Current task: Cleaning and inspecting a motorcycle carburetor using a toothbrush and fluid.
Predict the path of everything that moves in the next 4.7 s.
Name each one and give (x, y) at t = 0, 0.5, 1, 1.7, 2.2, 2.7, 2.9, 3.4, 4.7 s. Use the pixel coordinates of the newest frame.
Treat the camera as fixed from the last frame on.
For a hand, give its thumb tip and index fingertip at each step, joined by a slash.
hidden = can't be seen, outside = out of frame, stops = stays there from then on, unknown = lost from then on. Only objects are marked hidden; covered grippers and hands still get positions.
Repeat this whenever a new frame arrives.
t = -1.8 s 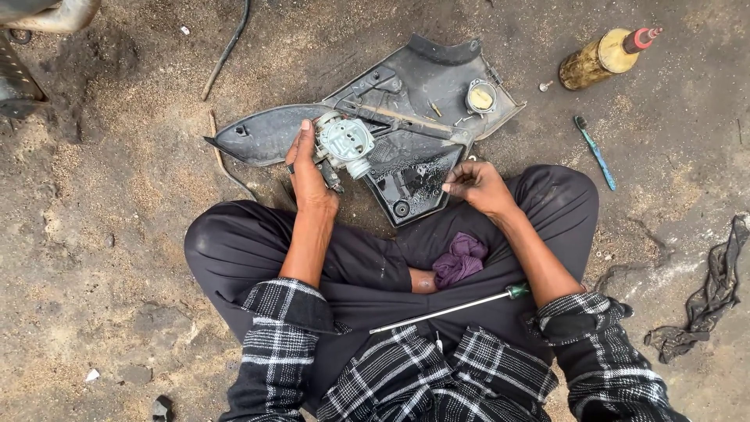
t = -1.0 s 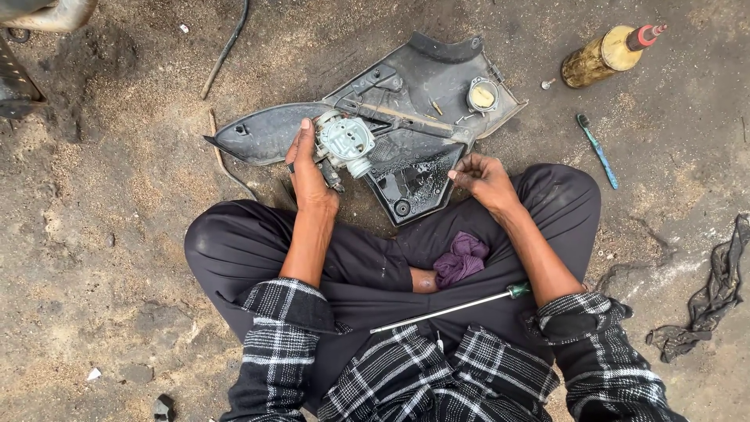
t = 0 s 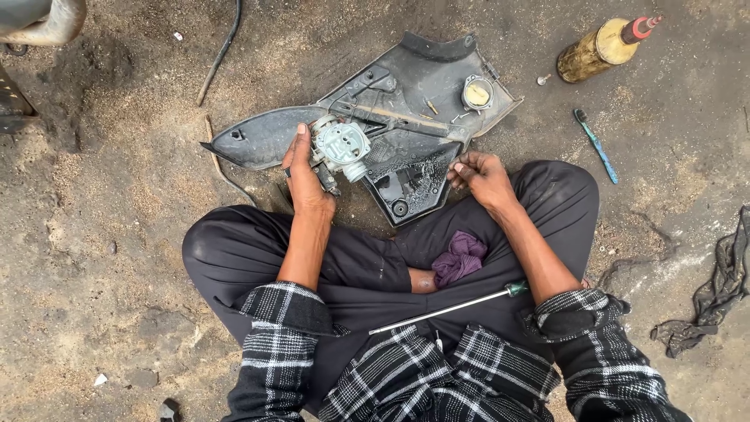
right hand: (456, 166)/(452, 168) (454, 165)/(457, 171) (459, 198)/(438, 158) (458, 198)/(435, 167) (457, 202)/(429, 171) (457, 200)/(432, 173) (457, 202)/(430, 176) (453, 204)/(423, 186) (453, 175)/(445, 155)

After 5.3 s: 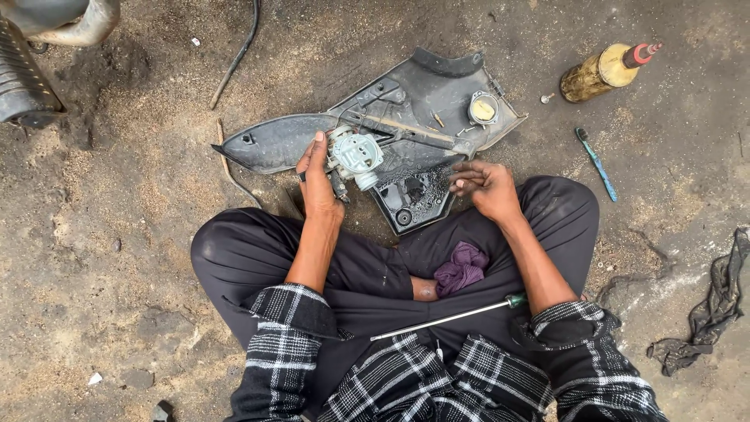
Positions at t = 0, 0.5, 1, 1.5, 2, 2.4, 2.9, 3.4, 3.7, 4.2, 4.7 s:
silver metal carburetor: (354, 157) (362, 158) (365, 167) (367, 167) (370, 171) (370, 171) (380, 172) (394, 172) stops
yellow squeeze bottle with red nozzle: (604, 73) (604, 73) (600, 66) (586, 103) (494, 193) (499, 192) (515, 183) (500, 194) (497, 195) (491, 186) (492, 201)
left hand: (317, 137)/(327, 137) (326, 137)/(338, 136) (332, 143)/(349, 142) (335, 145)/(348, 144) (342, 146)/(357, 145) (343, 147)/(358, 145) (359, 147)/(368, 146) (373, 148)/(377, 145) (376, 151)/(377, 147) (378, 150)/(389, 149) (372, 147)/(369, 144)
right hand: (458, 185)/(454, 168) (559, 138)/(561, 131) (569, 76)/(624, 57) (565, 121)/(610, 92) (494, 219)/(514, 170) (509, 212)/(532, 180) (527, 204)/(565, 163) (511, 214)/(550, 169) (506, 215)/(544, 168) (500, 205)/(539, 155) (499, 217)/(536, 164)

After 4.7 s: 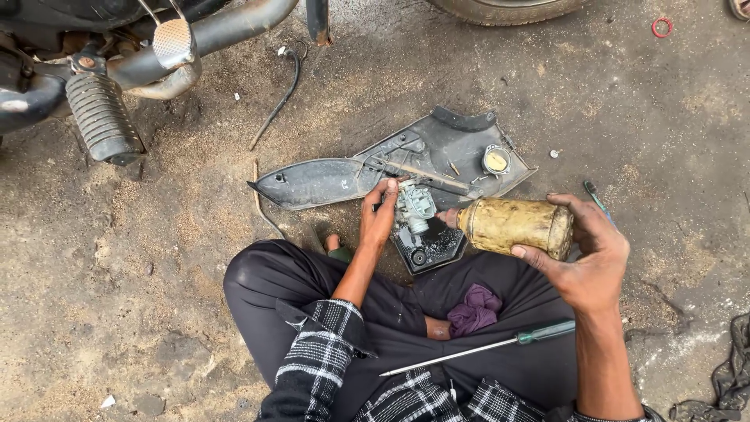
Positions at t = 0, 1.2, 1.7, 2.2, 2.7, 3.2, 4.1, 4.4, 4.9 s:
yellow squeeze bottle with red nozzle: (511, 226) (502, 233) (491, 224) (503, 226) (494, 237) (517, 213) (519, 213) (526, 212) (540, 202)
left hand: (394, 182)/(389, 181) (367, 185)/(394, 191) (370, 184)/(396, 191) (368, 183)/(406, 187) (369, 182)/(406, 186) (373, 177)/(395, 186) (415, 212)/(402, 186) (418, 213)/(401, 182) (421, 222)/(405, 175)
right hand: (515, 245)/(548, 198) (494, 259)/(528, 209) (481, 252)/(506, 198) (493, 252)/(526, 198) (487, 260)/(518, 212) (516, 236)/(555, 182) (509, 234)/(546, 178) (521, 230)/(575, 167) (545, 215)/(587, 167)

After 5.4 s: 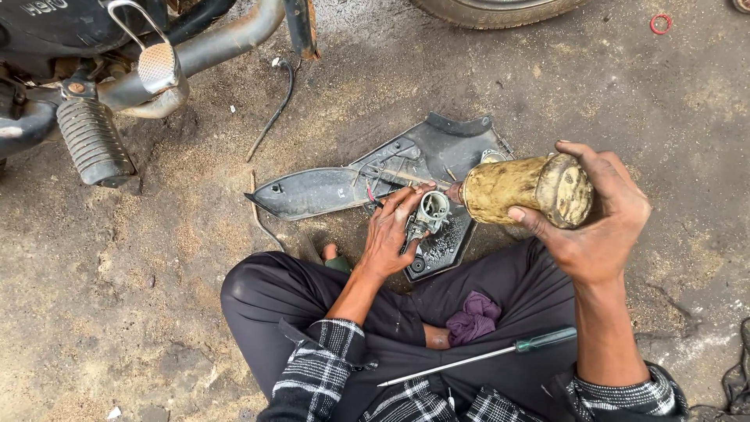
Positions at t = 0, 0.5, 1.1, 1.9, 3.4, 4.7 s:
silver metal carburetor: (428, 215) (427, 215) (432, 215) (420, 208) (406, 204) (403, 205)
yellow squeeze bottle with red nozzle: (524, 192) (515, 198) (514, 193) (502, 187) (484, 243) (456, 265)
left hand: (416, 238)/(417, 191) (416, 239)/(419, 189) (413, 241)/(423, 197) (424, 224)/(415, 195) (387, 189)/(409, 195) (376, 187)/(404, 199)
right hand: (507, 208)/(560, 154) (504, 215)/(544, 153) (492, 214)/(528, 144) (483, 205)/(528, 139) (473, 260)/(520, 216) (441, 282)/(485, 260)

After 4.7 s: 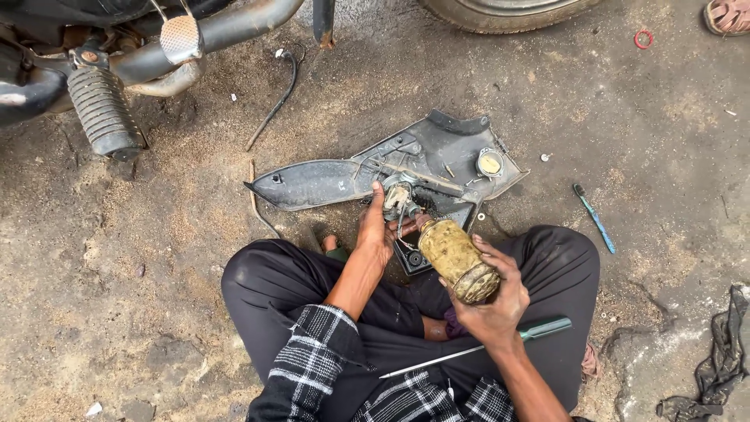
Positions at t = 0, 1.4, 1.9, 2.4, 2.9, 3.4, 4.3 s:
silver metal carburetor: (400, 200) (400, 208) (398, 210) (405, 209) stops
yellow squeeze bottle with red nozzle: (457, 258) (507, 238) (507, 236) (504, 240) (503, 229) (494, 225) (583, 188)
left hand: (374, 182)/(400, 194) (373, 180)/(396, 180) (372, 183)/(392, 182) (392, 193)/(393, 183) (395, 195)/(397, 184) (397, 194)/(400, 186) (393, 188)/(404, 188)
right hand: (440, 276)/(486, 253) (498, 257)/(547, 222) (507, 255)/(554, 216) (491, 262)/(537, 217) (489, 248)/(539, 203) (480, 245)/(526, 203) (608, 219)/(560, 186)

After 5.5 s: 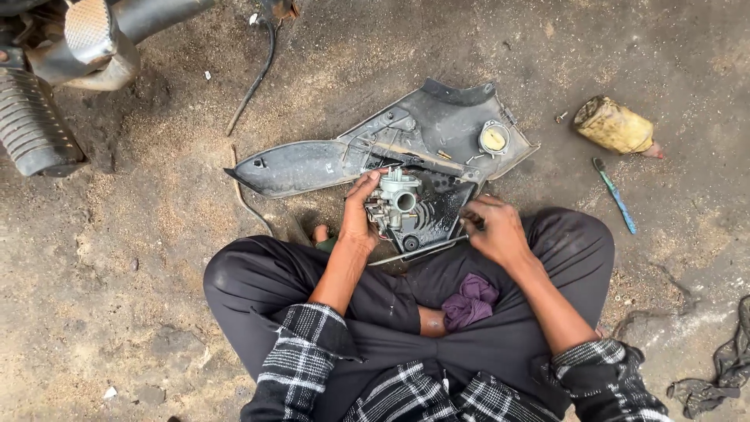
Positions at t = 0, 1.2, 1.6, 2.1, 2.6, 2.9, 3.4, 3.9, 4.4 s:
silver metal carburetor: (394, 200) (390, 191) (381, 187) (382, 188) (380, 187) (382, 187) (384, 180) stops
blue toothbrush: (615, 196) (588, 188) (432, 225) (429, 218) (441, 222) (445, 217) (412, 217) (412, 223) (413, 230)
left hand: (375, 174)/(387, 172) (368, 167)/(382, 163) (357, 165)/(371, 160) (360, 165)/(373, 161) (354, 162)/(372, 159) (351, 160)/(369, 159) (354, 159)/(368, 156) (362, 160)/(373, 156) (361, 164)/(374, 158)
right hand: (472, 221)/(469, 213) (598, 201)/(608, 196) (456, 222)/(446, 213) (463, 217)/(450, 206) (470, 220)/(463, 210) (478, 222)/(470, 211) (463, 220)/(454, 212) (453, 235)/(440, 214) (447, 245)/(439, 228)

